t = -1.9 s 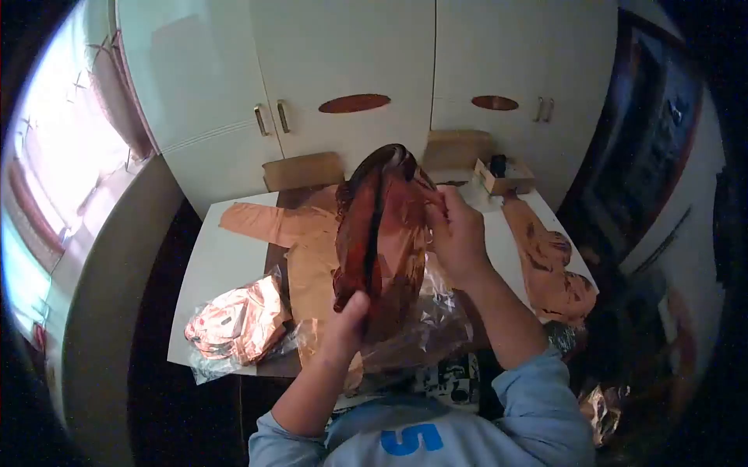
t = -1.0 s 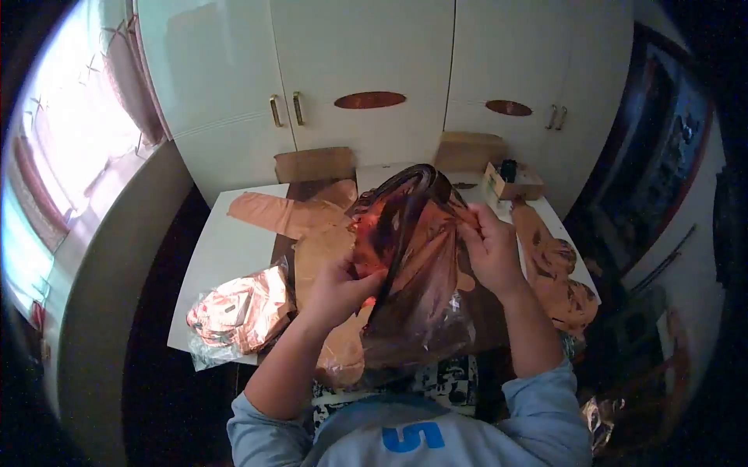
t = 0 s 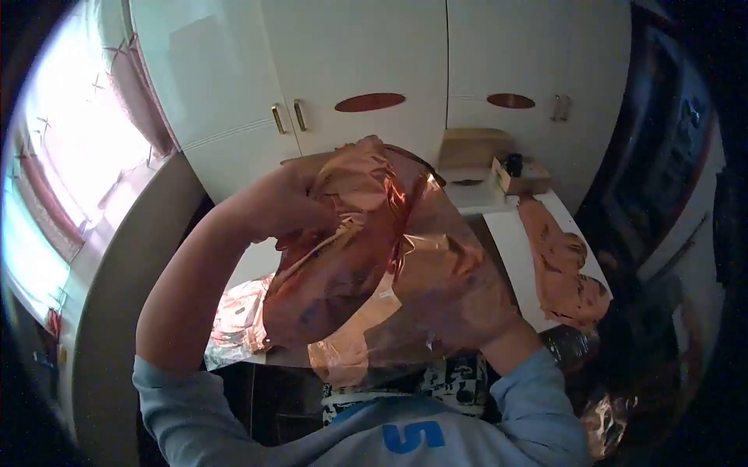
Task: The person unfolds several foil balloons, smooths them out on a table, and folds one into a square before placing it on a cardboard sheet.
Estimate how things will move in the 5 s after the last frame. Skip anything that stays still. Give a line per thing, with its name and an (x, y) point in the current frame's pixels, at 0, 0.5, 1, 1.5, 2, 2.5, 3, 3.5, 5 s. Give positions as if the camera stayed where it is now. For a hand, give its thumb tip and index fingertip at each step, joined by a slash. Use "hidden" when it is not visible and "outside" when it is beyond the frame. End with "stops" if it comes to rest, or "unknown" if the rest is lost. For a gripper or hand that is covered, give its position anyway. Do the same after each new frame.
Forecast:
rose-gold foil balloon bundle: (368, 251) (357, 278) (329, 269) (306, 247) (304, 210) (327, 177) (343, 190) (322, 154) (328, 221)
left hand: (341, 220)/(343, 213) (321, 261)/(336, 243) (335, 233)/(364, 208) (313, 213)/(319, 209) (289, 154)/(322, 147) (245, 210)/(325, 190) (251, 181)/(331, 158) (286, 114)/(298, 111) (322, 187)/(329, 169)
right hand: (418, 234)/(398, 229) (456, 241)/(423, 236) (392, 207)/(306, 141) (393, 208)/(355, 190) (359, 181)/(329, 143) (327, 106)/(333, 104) (341, 115)/(350, 114) (348, 106)/(352, 97) (336, 140)/(329, 146)

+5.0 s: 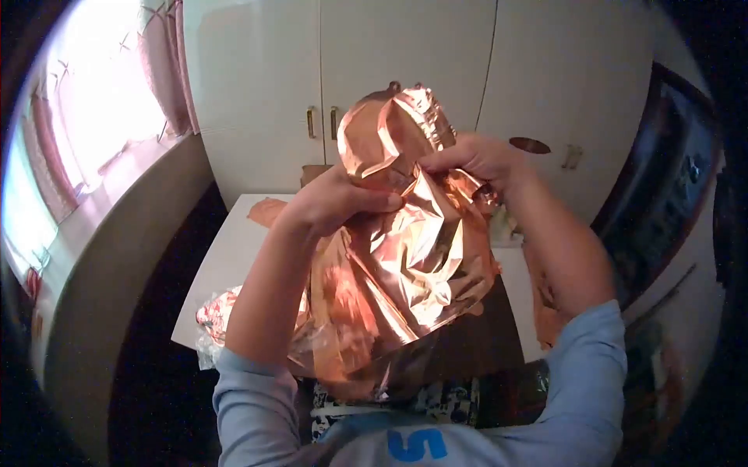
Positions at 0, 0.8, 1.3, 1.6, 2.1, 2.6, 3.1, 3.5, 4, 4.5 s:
rose-gold foil balloon bundle: (403, 233) (389, 155) (369, 167) (309, 191) (303, 195) (316, 227) stops
clear plastic bag: (368, 364) (368, 364) (368, 364) (368, 364) (368, 364) (368, 364) (368, 364) (362, 262) (383, 352) (316, 412)
left hand: (397, 200)/(399, 184) (299, 301)/(345, 288) (290, 194)/(297, 189) (262, 182)/(259, 181) (260, 165)/(260, 162) (271, 206)/(248, 208) (284, 222)/(259, 202) (296, 268)/(290, 240) (350, 366)/(340, 352) (325, 424)/(335, 408)
right hand: (421, 159)/(405, 162) (383, 97)/(392, 102) (388, 104)/(386, 110) (363, 169)/(362, 174) (350, 195)/(351, 198) (357, 219)/(359, 220) (356, 210)/(359, 209) (391, 268)/(393, 245) (426, 325)/(423, 308) (329, 431)/(332, 422)

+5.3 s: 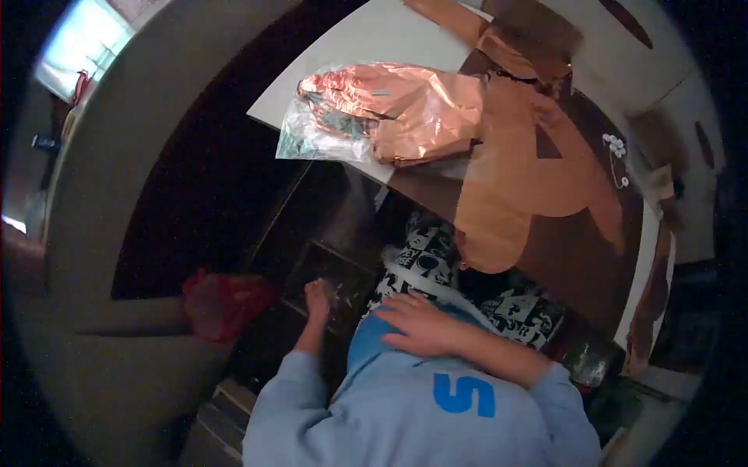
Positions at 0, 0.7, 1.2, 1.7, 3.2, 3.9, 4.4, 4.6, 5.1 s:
rose-gold foil balloon bundle: (397, 113) (397, 113) (397, 113) (394, 112) (592, 237) (600, 172) (556, 201) (565, 203) (554, 202)
clear plastic bag: (383, 119) (383, 119) (383, 119) (383, 120) (584, 237) (597, 168) (554, 194) (558, 195) (549, 194)
left hand: (323, 279)/(318, 279) (365, 296)/(352, 294) (339, 290)/(318, 284) (347, 276)/(335, 272) (565, 218)/(556, 152) (547, 164)/(566, 154) (510, 207)/(532, 196) (567, 202)/(592, 192) (576, 228)/(595, 208)
right hand: (389, 340)/(378, 307) (437, 330)/(426, 309) (446, 339)/(440, 315) (475, 109)/(490, 115) (661, 245)/(656, 224) (658, 225)/(659, 230) (620, 266)/(625, 249) (605, 265)/(613, 259) (621, 262)/(625, 261)

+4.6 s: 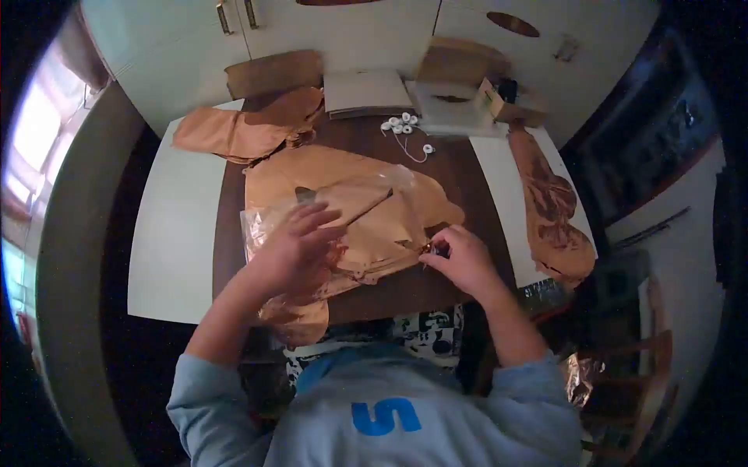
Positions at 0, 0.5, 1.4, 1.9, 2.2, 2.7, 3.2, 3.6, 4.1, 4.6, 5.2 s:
rose-gold foil balloon bundle: (351, 236) (344, 240) (334, 230) (333, 229) (334, 232) (326, 240) (331, 243) (333, 254) (331, 252) (337, 251) (341, 253)
clear plastic bag: (345, 231) (339, 234) (336, 227) (336, 225) (336, 227) (326, 230) (332, 232) (328, 238) (322, 238) (330, 229) (339, 229)
left hand: (322, 257)/(340, 229) (365, 255)/(374, 223) (412, 255)/(417, 220) (411, 262)/(417, 223) (411, 264)/(420, 226) (410, 262)/(415, 224) (414, 265)/(421, 226) (353, 282)/(355, 246) (343, 293)/(352, 252) (340, 287)/(348, 259) (324, 196)/(320, 190)
right hand: (427, 255)/(437, 241) (443, 241)/(449, 234) (413, 186)/(424, 187) (411, 186)/(422, 189) (387, 152)/(394, 162) (371, 181)/(360, 172) (353, 173)/(346, 157) (323, 225)/(307, 209) (296, 181)/(287, 164) (312, 161)/(321, 149) (351, 164)/(350, 165)

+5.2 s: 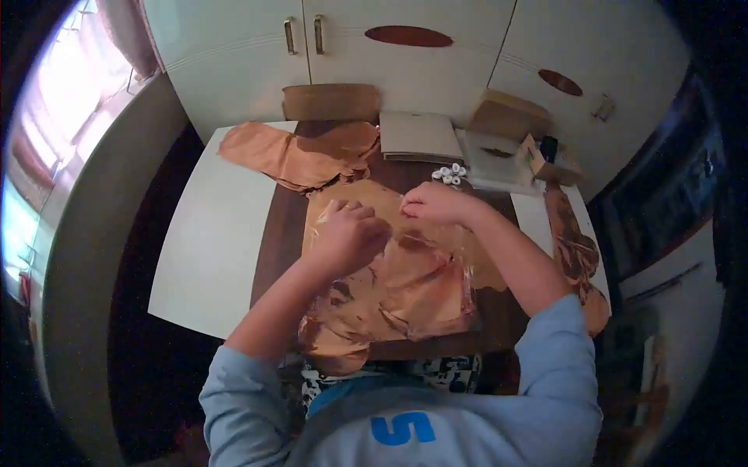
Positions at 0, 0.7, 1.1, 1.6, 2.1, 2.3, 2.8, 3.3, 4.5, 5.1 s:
rose-gold foil balloon bundle: (389, 298) (388, 299) (389, 305) (393, 277) (590, 171) (611, 120) (547, 12) (239, 57) (264, 350) (214, 317)
clear plastic bag: (389, 274) (386, 279) (375, 282) (379, 276) (433, 283) (428, 267) (428, 270) (400, 256) stops
left hand: (381, 242)/(378, 236) (400, 329)/(372, 273) (375, 323)/(332, 267) (335, 309)/(318, 289) (362, 316)/(338, 283) (358, 314)/(346, 291) (359, 301)/(334, 273) (282, 291)/(361, 283) (216, 290)/(260, 270) (187, 295)/(197, 277)
right hand: (406, 212)/(404, 212) (411, 271)/(416, 256) (418, 276)/(408, 265) (469, 241)/(460, 227) (639, 114)/(614, 70) unknown

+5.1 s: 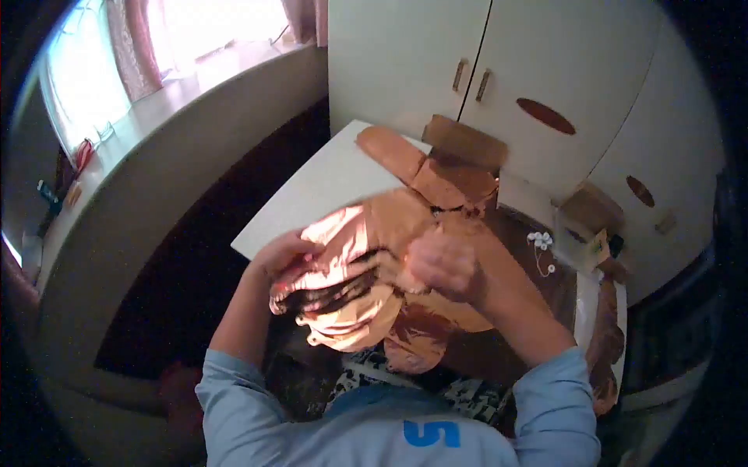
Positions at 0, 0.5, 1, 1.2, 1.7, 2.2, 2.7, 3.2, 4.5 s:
rose-gold foil balloon bundle: (362, 271) (355, 298) (357, 304) (356, 304) (357, 299) (365, 298) (403, 275) (405, 260) (370, 261)
left hand: (322, 243)/(333, 234) (283, 309)/(320, 312) (298, 313)/(322, 314) (299, 312)/(322, 312) (298, 310)/(324, 313) (301, 309)/(333, 311) (358, 330)/(366, 328) (338, 301)/(351, 292) (351, 273)/(356, 270)
right hand: (419, 271)/(418, 266) (394, 319)/(394, 309) (407, 342)/(390, 317) (377, 342)/(361, 306) (365, 326)/(354, 293) (366, 290)/(361, 269) (449, 239)/(446, 242) (455, 231)/(456, 234) (348, 339)/(356, 297)

